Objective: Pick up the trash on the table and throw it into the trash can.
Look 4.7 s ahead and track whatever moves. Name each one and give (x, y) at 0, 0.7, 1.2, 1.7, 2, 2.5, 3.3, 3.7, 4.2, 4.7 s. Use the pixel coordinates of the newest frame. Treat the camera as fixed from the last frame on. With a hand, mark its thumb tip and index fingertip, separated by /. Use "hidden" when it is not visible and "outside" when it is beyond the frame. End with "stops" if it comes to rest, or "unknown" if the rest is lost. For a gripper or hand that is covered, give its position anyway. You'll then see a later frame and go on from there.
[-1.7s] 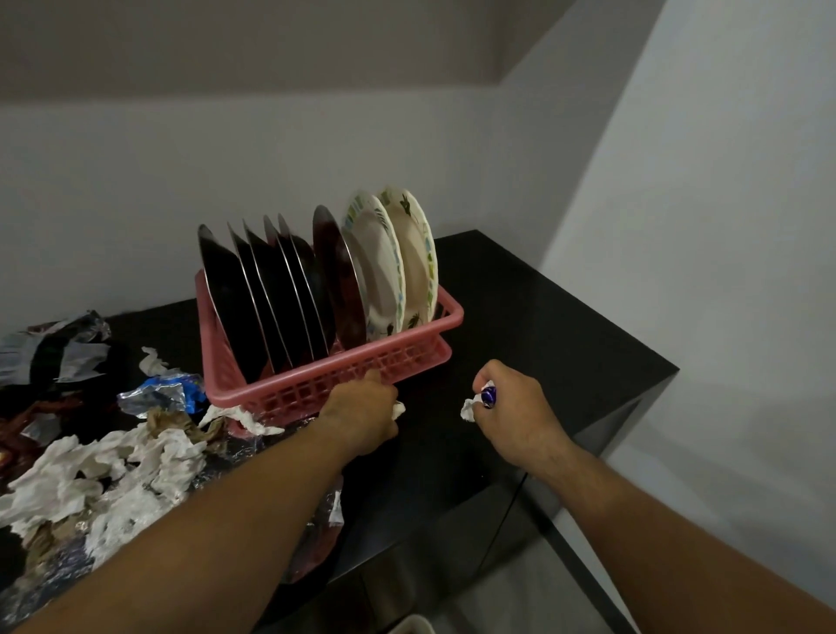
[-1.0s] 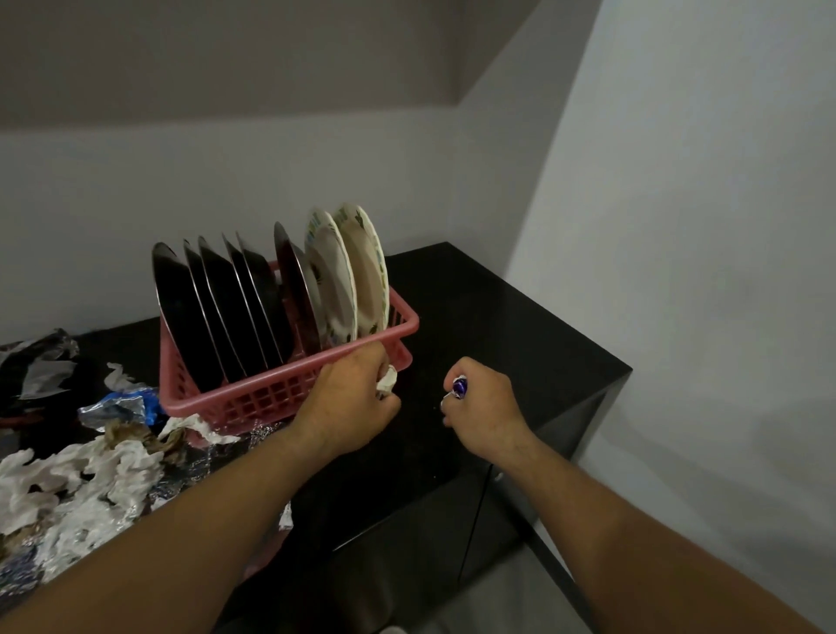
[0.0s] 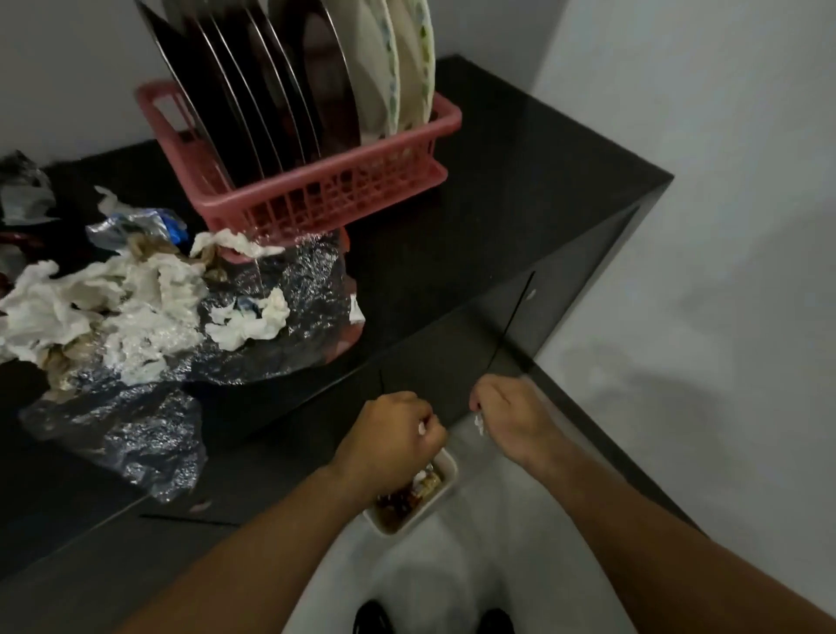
purple wrapper with tissue scrap: (479, 421) (419, 465) (429, 480) stops
small white tissue wad: (422, 427) (387, 504) (410, 474) stops
crumpled white tissue with foil scrap: (248, 320) (248, 320) (248, 320) (248, 320) (248, 320) (248, 320) (248, 320) (217, 302) (212, 323) (263, 313)
clear plastic bag with red strip: (300, 307) (300, 307) (300, 307) (300, 307) (300, 307) (300, 307) (300, 307) (300, 307) (300, 307) (288, 287)
left hand: (436, 417)/(427, 437) (401, 499)/(397, 504) (420, 488)/(415, 477) (423, 461)/(423, 457) (444, 425)/(444, 433) (398, 351)/(395, 362) (231, 324)/(228, 323) (182, 274)/(216, 251) (174, 255)/(204, 230) (266, 321)/(244, 312)
right hand: (480, 387)/(473, 412) (409, 467)/(412, 469) (429, 454)/(423, 461) (443, 430)/(437, 434) (450, 385)/(447, 396) (453, 322)/(456, 326) (269, 320)/(269, 297) (278, 320)/(282, 290) (272, 318)/(282, 297) (288, 326)/(295, 303)

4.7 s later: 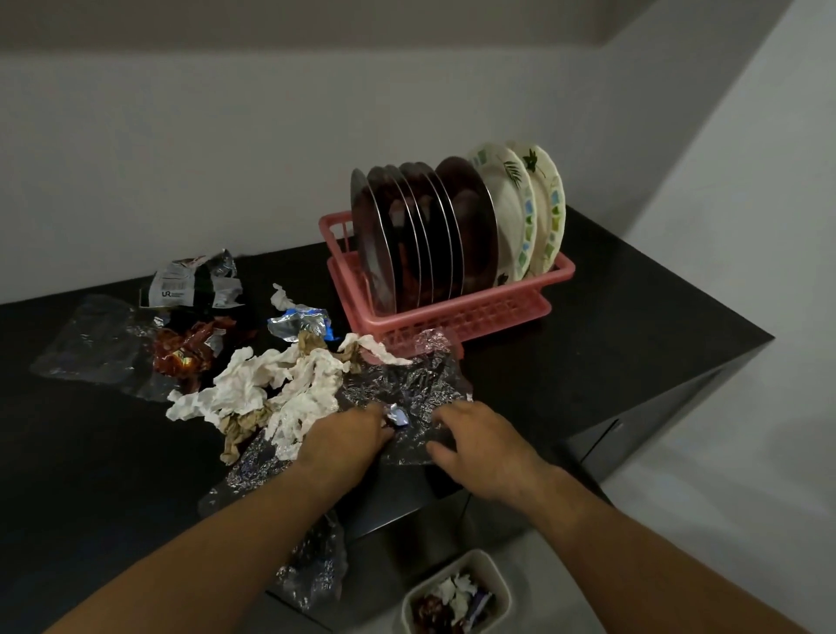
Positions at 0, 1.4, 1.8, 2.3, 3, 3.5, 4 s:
crumpled white tissue with foil scrap: (395, 416) hidden hidden (404, 392) (406, 399) (416, 400) hidden
clear plastic bag with red strip: (415, 395) (433, 400) (427, 396) (450, 398) (468, 394) hidden hidden
left hand: (395, 423)/(376, 410) (403, 379)/(390, 391) (405, 379)/(392, 395) (426, 388)/(405, 392) (428, 395)/(409, 399) (440, 397)/(422, 399) (426, 392)/(410, 395)
right hand: (423, 437)/(427, 415) (425, 437)/(442, 405) (451, 428)/(431, 390) (450, 399)/(449, 387) (457, 392)/(466, 391) (459, 416)/(452, 397) (441, 393)/(474, 421)

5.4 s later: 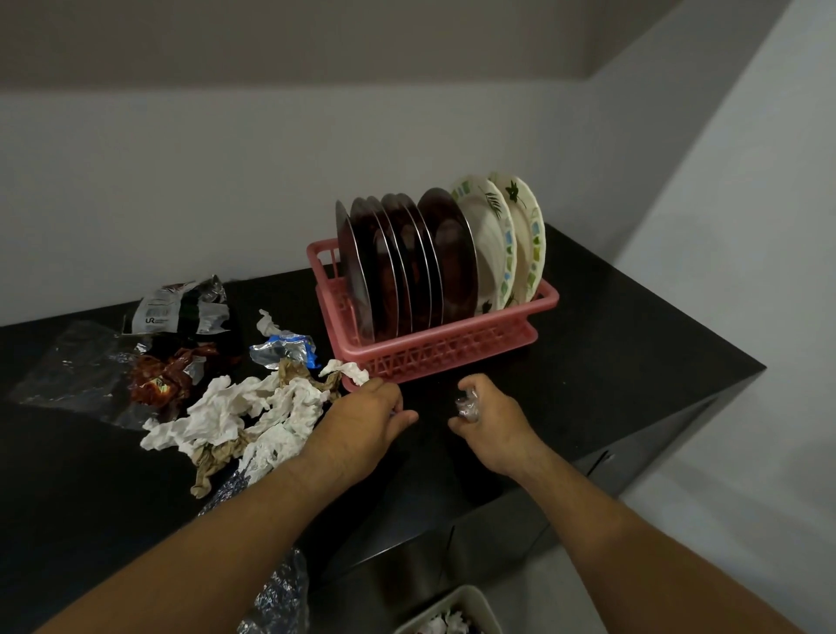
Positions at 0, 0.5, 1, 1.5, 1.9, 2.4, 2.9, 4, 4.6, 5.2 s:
crumpled white tissue with foil scrap: (393, 412) hidden hidden hidden hidden outside outside outside stops
clear plastic bag with red strip: (468, 405) (453, 414) hidden hidden hidden hidden hidden (453, 620) stops
left hand: (416, 409)/(400, 410) (398, 401)/(385, 402) (389, 394)/(355, 439) (496, 515)/(468, 556) (486, 603)/(472, 621) outside outside outside outside/(522, 626) (394, 559)/(391, 520)
right hand: (449, 420)/(452, 395) (415, 400)/(443, 436) (440, 425)/(431, 408) (527, 507)/(545, 554) (525, 602)/(534, 625) outside/(458, 610) (451, 628)/(449, 632) (472, 629)/(470, 620) (543, 612)/(534, 579) (432, 595)/(435, 544)

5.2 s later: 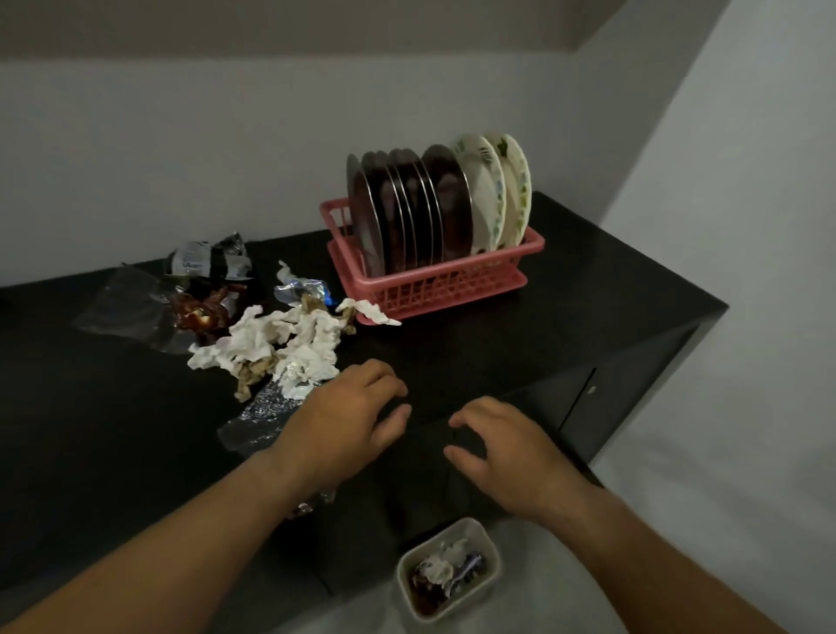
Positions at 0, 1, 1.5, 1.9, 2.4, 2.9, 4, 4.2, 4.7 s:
crinkled clear plastic bag: (261, 425) (317, 377) (373, 367) (394, 375) (399, 376) (433, 391) hidden hidden (424, 378)
large crumpled white tissue: (307, 365) (307, 365) (320, 362) (302, 370) (324, 306) (325, 302) (310, 309) (312, 315) (328, 366)
left hand: (409, 410)/(406, 391) (252, 353)/(263, 350) (319, 363)/(320, 339) (320, 321)/(313, 326) (329, 307)/(334, 298) (316, 296)/(323, 296) (310, 317)/(322, 310) (323, 317)/(313, 328) (327, 358)/(327, 355)
right hand: (439, 444)/(440, 416) (300, 394)/(309, 401) (370, 390)/(348, 353) (353, 342)/(370, 367) (386, 336)/(377, 326) (411, 360)/(395, 345) (392, 305)/(388, 321) (398, 330)/(386, 321) (398, 330)/(397, 310)

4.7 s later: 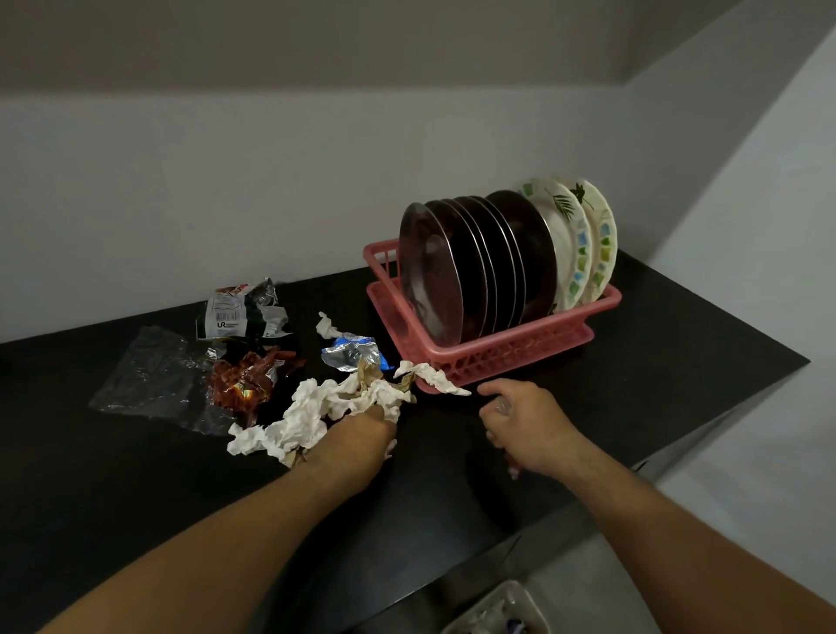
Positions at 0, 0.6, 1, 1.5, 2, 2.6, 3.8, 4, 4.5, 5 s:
crinkled clear plastic bag: (512, 468) hidden hidden hidden (495, 458) hidden hidden (686, 589) hidden hidden
large crumpled white tissue: (391, 446) (383, 357) (368, 356) (357, 374) (399, 375) (398, 373) hidden hidden hidden hidden
twisted white tissue strip: (432, 378) (432, 378) (431, 376) (423, 376) (479, 402) (490, 385) (727, 507) (776, 535) (648, 613) outside
left hand: (392, 440)/(389, 434) (413, 355)/(386, 371) (379, 353)/(375, 360) (373, 382)/(373, 381) (405, 370)/(416, 371) (437, 364)/(389, 405) (576, 445)/(558, 500) (615, 498)/(597, 552) (539, 609)/outside outside
right hand: (484, 413)/(476, 385) (465, 375)/(473, 415) (455, 395)/(456, 397) (440, 393)/(443, 405) (495, 409)/(489, 403) (472, 393)/(476, 403) (651, 511)/(636, 488) (665, 513)/(669, 516) (606, 609)/(605, 621) outside

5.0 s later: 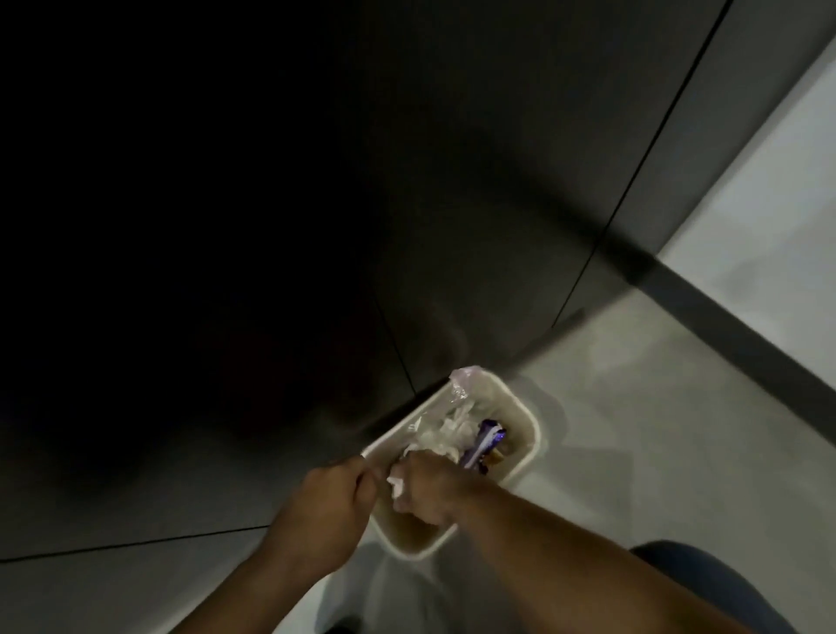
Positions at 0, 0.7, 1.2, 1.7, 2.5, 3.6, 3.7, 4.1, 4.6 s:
twisted white tissue strip: (396, 485) (440, 463) (440, 463) (440, 463) hidden hidden hidden hidden hidden
left hand: (374, 466)/(362, 502) (460, 488)/(441, 469) (436, 447)/(435, 461) unknown
right hand: (395, 497)/(397, 478) (491, 435)/(479, 444) (490, 361)/(478, 358) unknown

